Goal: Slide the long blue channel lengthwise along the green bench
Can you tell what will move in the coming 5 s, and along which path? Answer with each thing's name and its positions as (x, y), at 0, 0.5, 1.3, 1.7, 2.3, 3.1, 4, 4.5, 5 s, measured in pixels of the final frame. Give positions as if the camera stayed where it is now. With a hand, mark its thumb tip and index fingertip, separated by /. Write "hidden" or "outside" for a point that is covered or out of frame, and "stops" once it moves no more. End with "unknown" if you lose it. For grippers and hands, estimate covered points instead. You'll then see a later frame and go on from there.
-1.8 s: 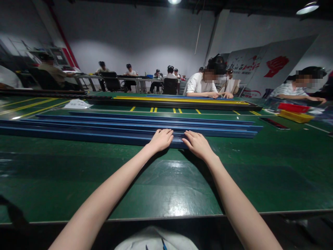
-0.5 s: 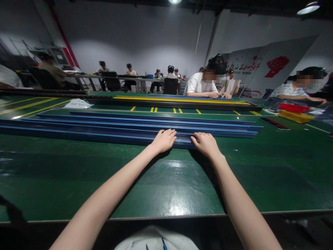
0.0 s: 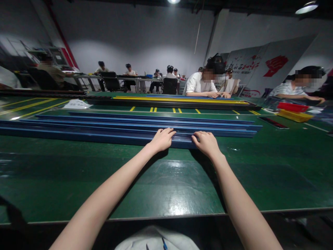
left hand: (171, 137)/(176, 133) (168, 138)/(177, 134) (175, 138)/(177, 133) (170, 138)/(179, 134) (178, 139)/(178, 135) (168, 141)/(180, 135) (173, 139)/(180, 135) (168, 141)/(179, 135) (175, 137)/(177, 135)
right hand: (193, 136)/(194, 138) (196, 137)/(194, 138) (198, 139)/(193, 135) (198, 138)/(194, 137) (191, 140)/(187, 138) (198, 138)/(194, 135) (196, 138)/(191, 135) (198, 138)/(193, 135) (195, 139)/(190, 137)

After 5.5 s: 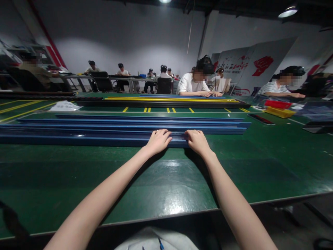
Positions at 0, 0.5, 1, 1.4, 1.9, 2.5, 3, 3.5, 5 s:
left hand: (171, 138)/(172, 134) (166, 139)/(173, 135) (165, 140)/(173, 134) (162, 140)/(172, 134) (162, 139)/(171, 134) (170, 137)/(170, 132) (163, 140)/(171, 133) (162, 138)/(170, 135) (163, 136)/(169, 134)

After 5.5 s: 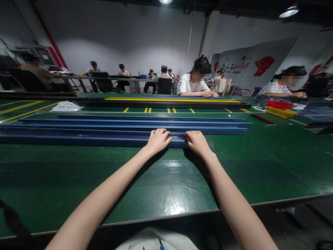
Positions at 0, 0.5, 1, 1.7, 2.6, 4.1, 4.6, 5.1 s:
long blue channel: (97, 138) (98, 139) (98, 139) (98, 139) (98, 139) (100, 140) (102, 141) (104, 141)
left hand: (172, 138)/(170, 134) (166, 137)/(171, 133) (160, 139)/(169, 134) (170, 137)/(170, 134) (160, 140)/(170, 135) (176, 145)/(176, 140) (176, 145)/(176, 143) (177, 146)/(175, 144)
right hand: (187, 138)/(184, 138) (191, 136)/(187, 135) (191, 137)/(187, 136) (186, 139)/(181, 139) (189, 137)/(186, 136) (197, 134)/(195, 141) (197, 133)/(195, 143) (195, 136)/(194, 144)

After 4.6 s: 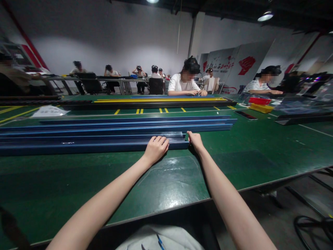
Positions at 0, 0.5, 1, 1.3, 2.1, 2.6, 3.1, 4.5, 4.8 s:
long blue channel: (94, 145) (95, 145) (97, 145) (97, 145) (99, 145) (100, 145) (102, 145) (106, 145) (105, 146)
right hand: (188, 131)/(187, 140) (186, 133)/(186, 142) (185, 135)/(189, 143) (184, 141)/(190, 145) (187, 146)/(190, 146) (190, 146)/(193, 146) (190, 135)/(190, 142) (188, 139)/(191, 142) (188, 139)/(191, 142)

